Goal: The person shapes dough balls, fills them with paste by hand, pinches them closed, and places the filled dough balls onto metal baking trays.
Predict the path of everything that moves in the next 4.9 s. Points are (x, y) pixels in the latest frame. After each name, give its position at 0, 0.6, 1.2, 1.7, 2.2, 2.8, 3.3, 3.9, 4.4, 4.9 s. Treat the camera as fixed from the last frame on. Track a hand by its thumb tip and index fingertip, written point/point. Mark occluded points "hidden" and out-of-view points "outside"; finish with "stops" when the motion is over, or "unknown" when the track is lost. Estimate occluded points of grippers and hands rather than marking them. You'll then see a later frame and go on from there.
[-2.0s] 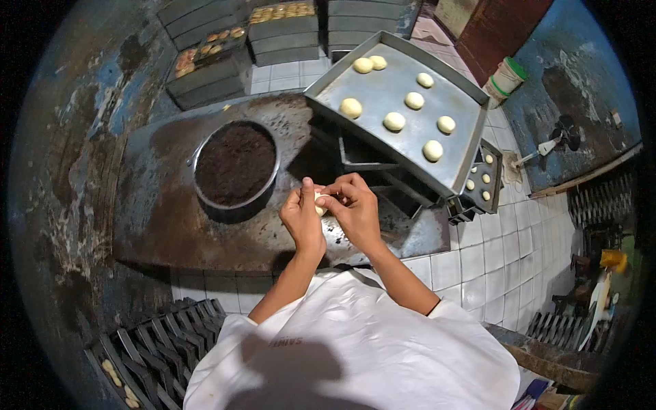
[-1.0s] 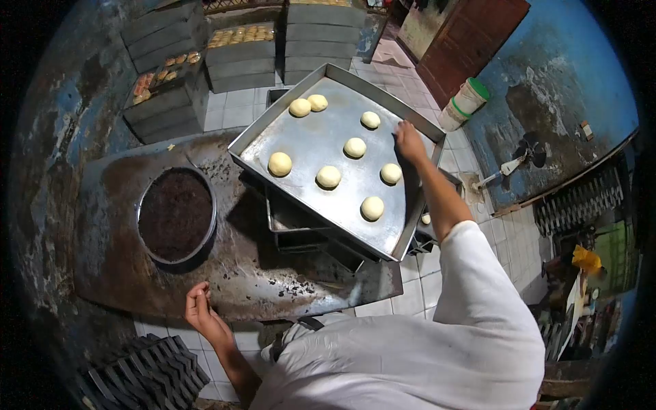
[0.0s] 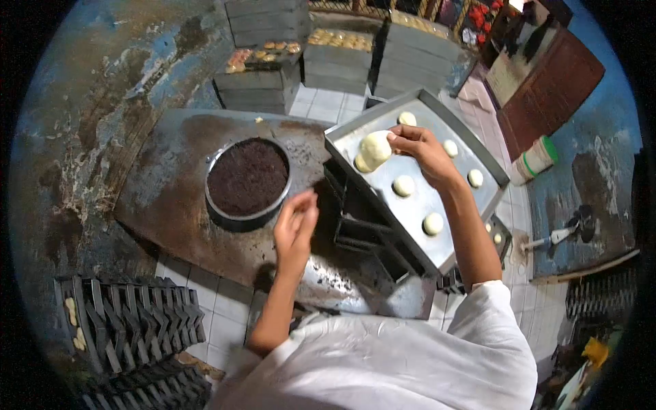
pale dough ball: (375, 148) (329, 275) (233, 262) (192, 247) (221, 232) (311, 272) (319, 276) (241, 263) (222, 247) (225, 244)
metal spoon: (367, 286) (367, 286) (318, 251) (227, 208) (219, 224) (342, 278) hidden hidden (298, 301) (298, 301)
left hand: (312, 211)/(313, 199) (314, 259)/(327, 257) (219, 244)/(227, 247) (177, 240)/(185, 238) (203, 220)/(214, 217) (285, 251)/(311, 255) (314, 288)/(317, 265) (218, 266)/(233, 242) (209, 235)/(218, 230) (212, 239)/(225, 229)
right hand: (390, 136)/(384, 138) (348, 257)/(328, 264) (325, 263)/(325, 254) (234, 208)/(235, 203) (233, 231)/(238, 231) (345, 275)/(347, 269) (325, 288)/(326, 263) (250, 269)/(250, 253) (228, 258)/(225, 239) (223, 248)/(226, 238)

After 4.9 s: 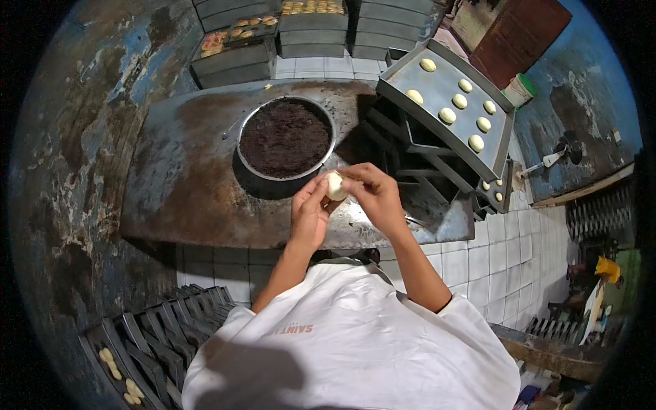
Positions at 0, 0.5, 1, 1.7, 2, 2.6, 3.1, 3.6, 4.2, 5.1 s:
pale dough ball: (335, 186) (354, 180) (405, 165) (426, 80) stops
pale dough ball: (427, 65) (427, 65) (427, 65) (427, 65) (427, 65) (444, 77) (437, 172) (346, 204) (264, 206) (407, 187)
metal spoon: (415, 220) (415, 220) hidden hidden hidden hidden hidden hidden (287, 172) (424, 191)
left hand: (323, 182)/(331, 169) (351, 173)/(358, 169) (406, 146)/(412, 152) (366, 197)/(361, 192) (352, 216)/(350, 211) (427, 142)/(422, 136) (444, 163)/(441, 159) (332, 188)/(338, 188) (245, 202)/(252, 198) (394, 173)/(406, 171)
right hand: (346, 185)/(344, 174) (360, 181)/(362, 174) (415, 165)/(416, 154) (434, 94)/(430, 74) (418, 79)/(415, 66) (456, 71)/(450, 75) (443, 152)/(437, 163) (412, 216)/(407, 206) (286, 170)/(291, 164) (436, 195)/(436, 201)

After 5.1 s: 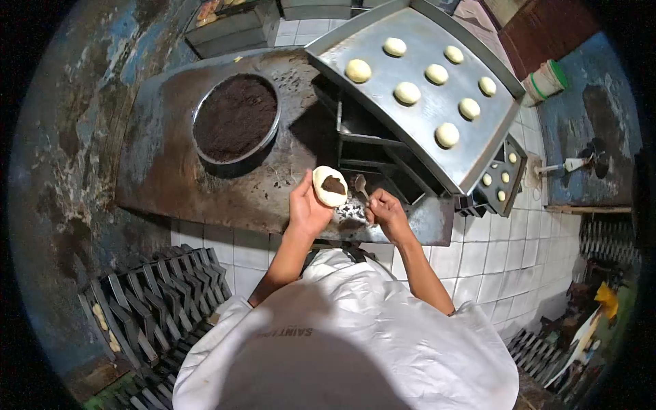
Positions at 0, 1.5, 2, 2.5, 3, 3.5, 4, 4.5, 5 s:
pale dough ball: (330, 186) (292, 176) (288, 173) (284, 174) (293, 167) (327, 164) (383, 82) (417, 35) (403, 33)
metal spoon: (363, 190) hidden hidden hidden hidden hidden (363, 218) stops
left hand: (305, 171)/(325, 168) (246, 188)/(248, 176) (207, 188)/(218, 173) (190, 187)/(199, 183) (213, 175)/(226, 169) (295, 145)/(308, 152) (383, 142)/(402, 146) (216, 268)/(219, 258) (212, 282)/(211, 273)
right hand: (369, 200)/(370, 207) (262, 212)/(260, 186) (221, 196)/(226, 184) (204, 188)/(209, 179) (228, 190)/(227, 179) (305, 181)/(305, 167) (377, 173)/(365, 152) (415, 26)/(419, 22) (411, 17)/(419, 8)

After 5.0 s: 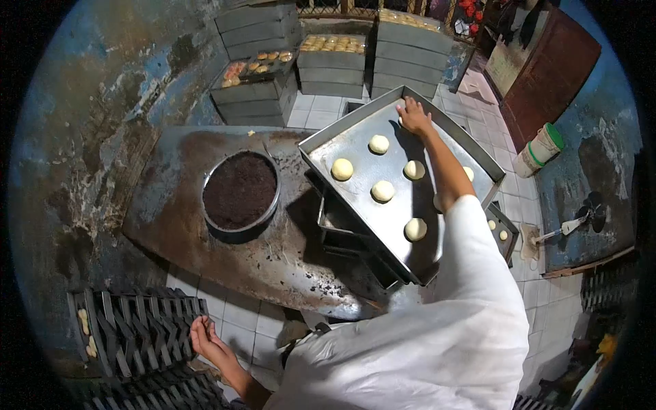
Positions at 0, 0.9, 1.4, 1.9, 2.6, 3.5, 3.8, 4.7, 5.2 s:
pale dough ball: (402, 119) (502, 221) stops
yellowish dough ball: (341, 169) (341, 169) (341, 169) (341, 169) (341, 169) (442, 268) (367, 261) (242, 279) (231, 267)
metal baking tray: (404, 176) (440, 240) (484, 322) (495, 271) (490, 250) stops
metal spoon: (369, 301) (369, 301) (369, 301) (369, 301) hidden hidden hidden (235, 227) (216, 222)
left hand: (198, 326)/(198, 319) (230, 317)/(234, 315) (283, 356)/(283, 359) (331, 333)/(330, 335) (339, 366)/(336, 366) (480, 259)/(477, 246) (370, 257)/(372, 253) (204, 255)/(213, 255) (191, 253)/(197, 250)
right hand: (399, 111)/(409, 99) (478, 308)/(477, 300) (479, 385)/(478, 384) (495, 316)/(495, 317) (492, 237)/(493, 236) (491, 255)/(481, 249) (383, 251)/(379, 252) (249, 235)/(249, 229) (229, 223)/(233, 224)

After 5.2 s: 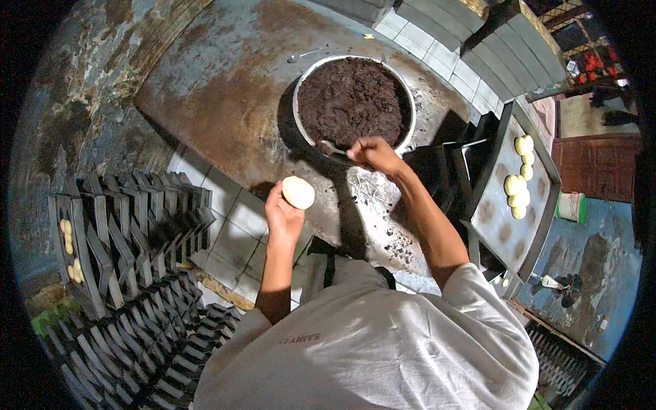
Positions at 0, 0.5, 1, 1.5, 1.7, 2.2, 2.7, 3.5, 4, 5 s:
yellowish dough ball: (298, 192) (379, 205) (397, 238) (409, 230) (402, 226) (387, 216) (399, 224) (405, 228) hidden hidden
metal spoon: (335, 150) (406, 257) hidden hidden hidden (426, 269) stops
left hand: (280, 183)/(288, 178) (407, 213)/(420, 214) (442, 269)/(447, 268) (451, 297)/(453, 279) (442, 287)/(444, 273) (430, 277)/(435, 271) (425, 289)/(439, 275) (441, 260)/(441, 266) (508, 322)/(501, 321) (439, 311)/(435, 309)
right hand: (350, 156)/(354, 159) (411, 264)/(412, 267) (460, 287)/(450, 274) (459, 310)/(467, 298) (446, 310)/(458, 297) (430, 302)/(439, 290) (433, 297)/(436, 289) (435, 295)/(446, 284) (494, 317)/(495, 304) (510, 231)/(514, 228)

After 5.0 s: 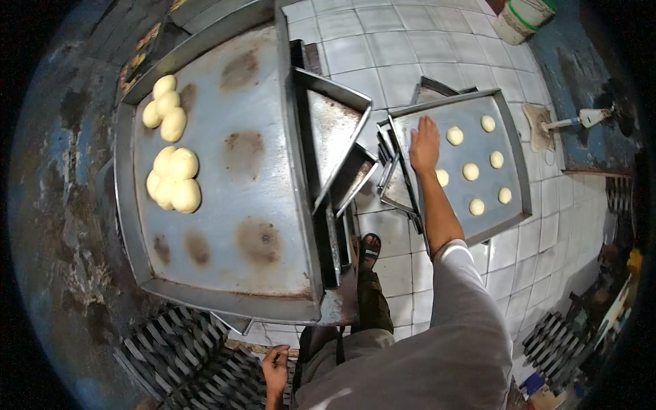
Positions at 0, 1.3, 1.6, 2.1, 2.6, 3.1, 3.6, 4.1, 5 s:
pale dough ball: (186, 196) (171, 209) (131, 265) (191, 248) (191, 248) (191, 248) (191, 248) (169, 366) (156, 320)
stack of metal baking trays: (236, 179) (236, 179) (236, 179) (236, 179) (257, 159) (272, 165) (232, 199) stops
left hand: (287, 352)/(287, 349) (143, 267)/(148, 261) (145, 260)/(148, 257) (163, 253)/(167, 247) (217, 240)/(216, 239) (221, 254)/(219, 249) (210, 282)/(213, 277) (160, 374)/(160, 355) (145, 319)/(149, 311)
right hand: (416, 129)/(425, 117) (185, 220)/(170, 206) (135, 274)/(138, 267) (188, 322)/(192, 308) (356, 255)/(367, 246) (369, 259)/(377, 251) (170, 263)/(178, 233) (161, 375)/(163, 358) (251, 304)/(250, 294)

